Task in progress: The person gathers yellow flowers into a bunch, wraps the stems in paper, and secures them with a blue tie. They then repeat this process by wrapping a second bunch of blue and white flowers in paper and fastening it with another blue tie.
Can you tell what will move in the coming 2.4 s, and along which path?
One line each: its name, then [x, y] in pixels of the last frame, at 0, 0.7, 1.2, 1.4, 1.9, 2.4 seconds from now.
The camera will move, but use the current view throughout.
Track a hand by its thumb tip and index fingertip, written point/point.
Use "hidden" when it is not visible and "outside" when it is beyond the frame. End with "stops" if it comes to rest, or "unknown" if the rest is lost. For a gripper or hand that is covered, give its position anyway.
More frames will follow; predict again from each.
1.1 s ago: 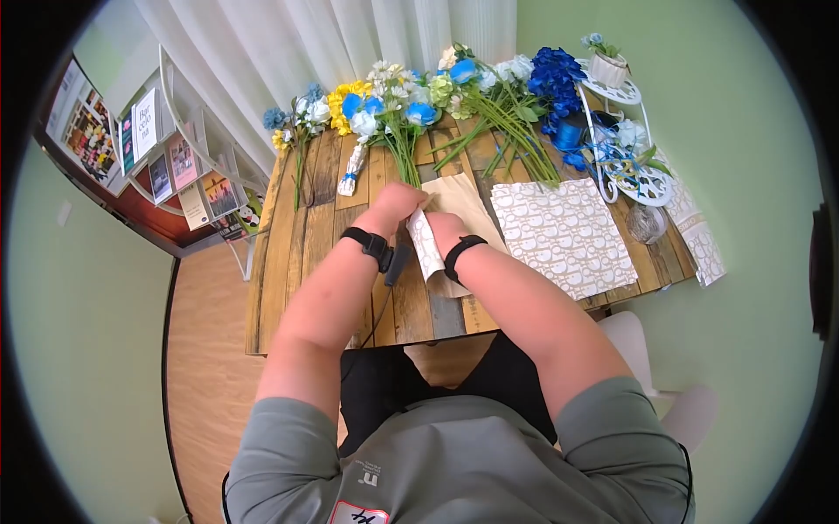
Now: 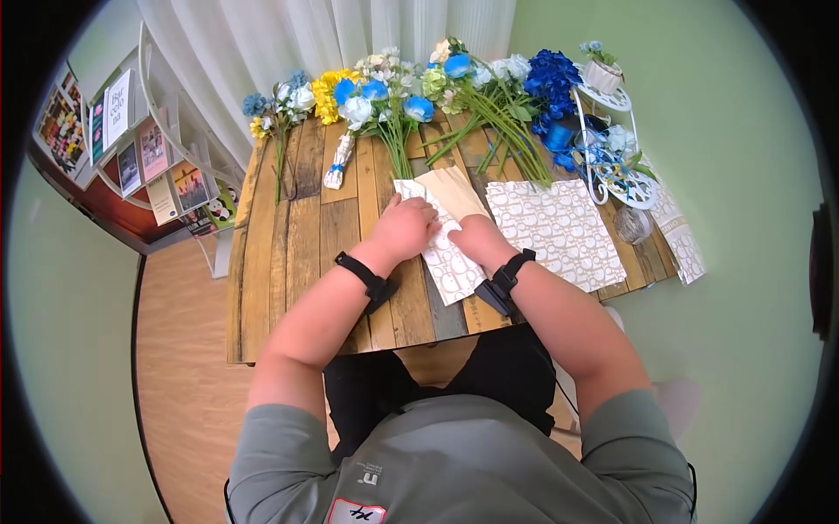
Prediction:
white patterned wrapping paper with brown backing: [448, 236] [450, 235] [443, 232] [436, 232] [425, 232] [416, 229]
left hand: [433, 227]/[433, 216] [423, 229]/[431, 214] [414, 221]/[425, 216] [412, 220]/[419, 213] [405, 207]/[400, 199] [407, 196]/[412, 203]
right hand: [451, 234]/[462, 237] [474, 206]/[488, 207] [440, 208]/[443, 204] [413, 211]/[419, 206] [404, 221]/[407, 212] [404, 226]/[401, 220]

